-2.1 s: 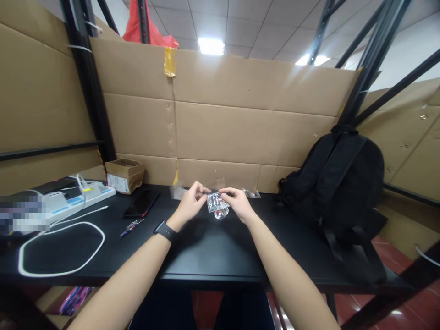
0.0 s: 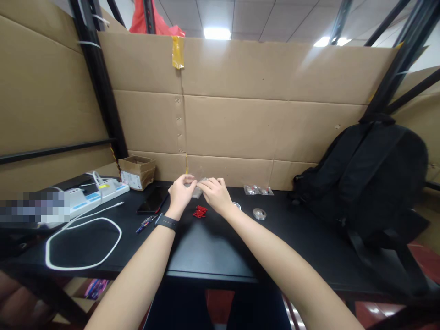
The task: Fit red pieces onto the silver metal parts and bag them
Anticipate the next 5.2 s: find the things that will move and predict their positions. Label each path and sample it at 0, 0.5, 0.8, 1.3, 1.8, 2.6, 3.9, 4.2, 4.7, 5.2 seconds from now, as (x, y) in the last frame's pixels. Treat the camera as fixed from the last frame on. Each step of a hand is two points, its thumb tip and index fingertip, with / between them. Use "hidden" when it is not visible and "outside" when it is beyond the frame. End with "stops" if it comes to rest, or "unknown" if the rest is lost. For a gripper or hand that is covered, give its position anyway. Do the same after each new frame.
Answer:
clear plastic bag: (199, 186) (196, 186) (190, 187) (187, 187) (186, 189) (193, 190) hidden hidden hidden hidden
round silver metal part: (236, 206) (236, 206) (236, 206) (236, 206) (236, 206) (233, 208) (232, 199) (235, 197) (234, 197) (258, 206)
small red piece: hidden hidden hidden hidden hidden hidden hidden (225, 197) (222, 197) (206, 203)
left hand: (197, 181)/(194, 179) (187, 186)/(177, 177) (188, 192)/(182, 180) (190, 193)/(185, 183) (188, 193)/(185, 183) (189, 190)/(181, 172) (214, 196)/(216, 195) (226, 198)/(226, 198) (219, 197)/(221, 197) (203, 203)/(203, 204)
right hand: (202, 190)/(197, 186) (203, 185)/(200, 187) (197, 194)/(193, 192) (193, 191)/(190, 191) (190, 194)/(187, 188) (239, 217)/(229, 203) (229, 206)/(225, 194) (227, 203)/(228, 189) (227, 202)/(228, 189) (259, 211)/(255, 202)

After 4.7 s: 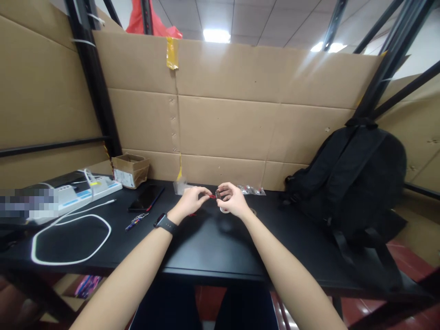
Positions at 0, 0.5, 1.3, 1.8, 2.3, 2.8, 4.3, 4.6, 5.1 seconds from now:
round silver metal part: (221, 196) (248, 205) hidden hidden hidden hidden hidden hidden hidden
round silver metal part: (224, 210) (224, 210) (226, 208) (222, 209) (221, 202) (221, 198) (250, 213) stops
small red piece: (212, 196) (197, 202) hidden hidden hidden hidden hidden hidden hidden
small red piece: hidden hidden hidden hidden (218, 205) (215, 198) (194, 207) hidden hidden
left hand: (210, 196)/(212, 197) (194, 202)/(194, 203) (196, 200)/(196, 199) (215, 210)/(219, 207) (217, 207)/(218, 202) (217, 202)/(213, 198) (196, 204)/(195, 208) stops
right hand: (217, 202)/(219, 189) (249, 210)/(245, 202) (234, 214)/(224, 201) (227, 214)/(221, 207) (222, 210)/(216, 195) (220, 209)/(217, 192) (249, 215)/(247, 206) (249, 200)/(246, 198) (240, 197)/(238, 194)

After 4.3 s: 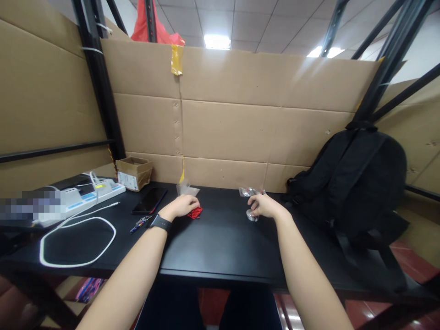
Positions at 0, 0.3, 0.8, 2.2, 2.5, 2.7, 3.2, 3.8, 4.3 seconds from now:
clear plastic bag: (245, 192) (245, 192) (242, 193) (227, 201) (225, 202) (224, 200) (225, 195) (223, 196) (234, 196)
left hand: (199, 205)/(198, 210) (201, 206)/(199, 210) (201, 207)/(199, 210) (217, 193)/(219, 199) (216, 193)/(215, 203) (217, 197)/(216, 202) (213, 196)/(213, 195) (219, 198)/(218, 197) (216, 197)/(215, 199)
right hand: (252, 216)/(249, 207) (251, 201)/(248, 200) (243, 199)/(241, 195) (224, 197)/(224, 195) (226, 195)/(226, 195) (230, 192)/(230, 192) (233, 190)/(233, 190) (227, 192)/(228, 190) (241, 188)/(242, 184)

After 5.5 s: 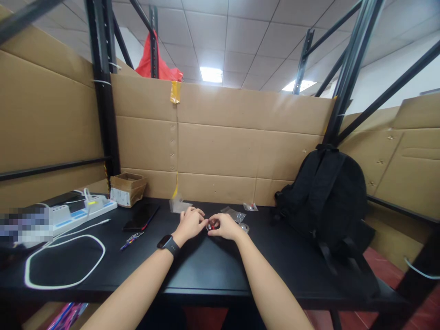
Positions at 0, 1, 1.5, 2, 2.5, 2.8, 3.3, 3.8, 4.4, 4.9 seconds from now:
clear plastic bag: (233, 214) (233, 214) (233, 214) (233, 214) (227, 211) (215, 197) (198, 199) (203, 210) (199, 205) (192, 198)
round silver metal part: (214, 224) (215, 218) (242, 216) (244, 227) stops
small red piece: (209, 225) (210, 218) (187, 216) (186, 221) hidden hidden hidden hidden hidden hidden
left hand: (208, 221)/(207, 226) (208, 217)/(208, 220) (185, 213)/(184, 215) (183, 219)/(183, 221) (188, 215)/(183, 217) (188, 206)/(186, 206) (201, 208)/(201, 203) (204, 213)/(205, 209) (198, 208)/(192, 204) (178, 209)/(169, 192)
right hand: (209, 235)/(208, 225) (212, 224)/(212, 213) (240, 222)/(239, 212) (241, 229)/(241, 219) (241, 216)/(238, 216) (232, 202)/(231, 200) (210, 211)/(214, 207) (213, 211)/(221, 204) (208, 210)/(218, 199) (197, 203)/(203, 195)

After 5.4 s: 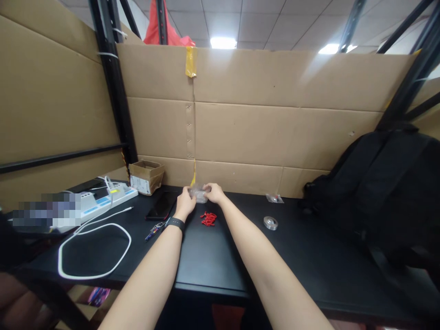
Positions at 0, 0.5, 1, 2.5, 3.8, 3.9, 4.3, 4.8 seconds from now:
round silver metal part: hidden hidden hidden (236, 201) (261, 209) (265, 212) (268, 222) (268, 223)
small red piece: hidden hidden hidden (230, 200) (215, 206) (214, 210) (209, 214) hidden
left hand: (194, 197)/(191, 189) (195, 196)/(191, 187) (195, 201)/(193, 188) (232, 209)/(227, 196) (215, 207)/(214, 207) (214, 209)/(213, 210) (212, 209)/(211, 214) (214, 210)/(213, 215)
right hand: (204, 198)/(203, 191) (203, 202)/(197, 200) (200, 202)/(195, 197) (236, 208)/(239, 200) (264, 215)/(257, 205) (270, 220)/(263, 208) (274, 229)/(267, 214) (272, 222)/(268, 212)

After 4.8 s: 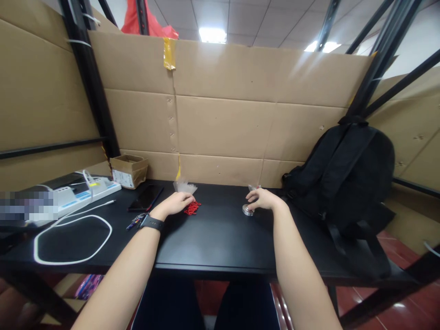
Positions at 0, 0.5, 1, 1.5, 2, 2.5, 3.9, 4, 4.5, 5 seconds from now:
clear plastic bag: (254, 188) (253, 189) (250, 192) (229, 187) (227, 189) (223, 191) (221, 189) (221, 189) (237, 181) (236, 194)
round silver metal part: hidden hidden hidden hidden (228, 189) (224, 192) (221, 189) (220, 189) (218, 199) (220, 205)
left hand: (195, 199)/(195, 204) (195, 194)/(196, 196) (200, 198)/(202, 197) (225, 195)/(228, 185) (222, 193)/(221, 190) (216, 195)/(215, 194) (219, 190)/(217, 190) (218, 190)/(216, 190) (218, 200)/(217, 201) (221, 204)/(219, 203)
right hand: (250, 208)/(247, 200) (253, 194)/(253, 186) (253, 197)/(250, 191) (224, 191)/(224, 188) (222, 193)/(224, 188) (225, 188)/(223, 189) (226, 187)/(226, 185) (226, 187)/(226, 185) (244, 185)/(247, 185) (244, 187)/(245, 184)

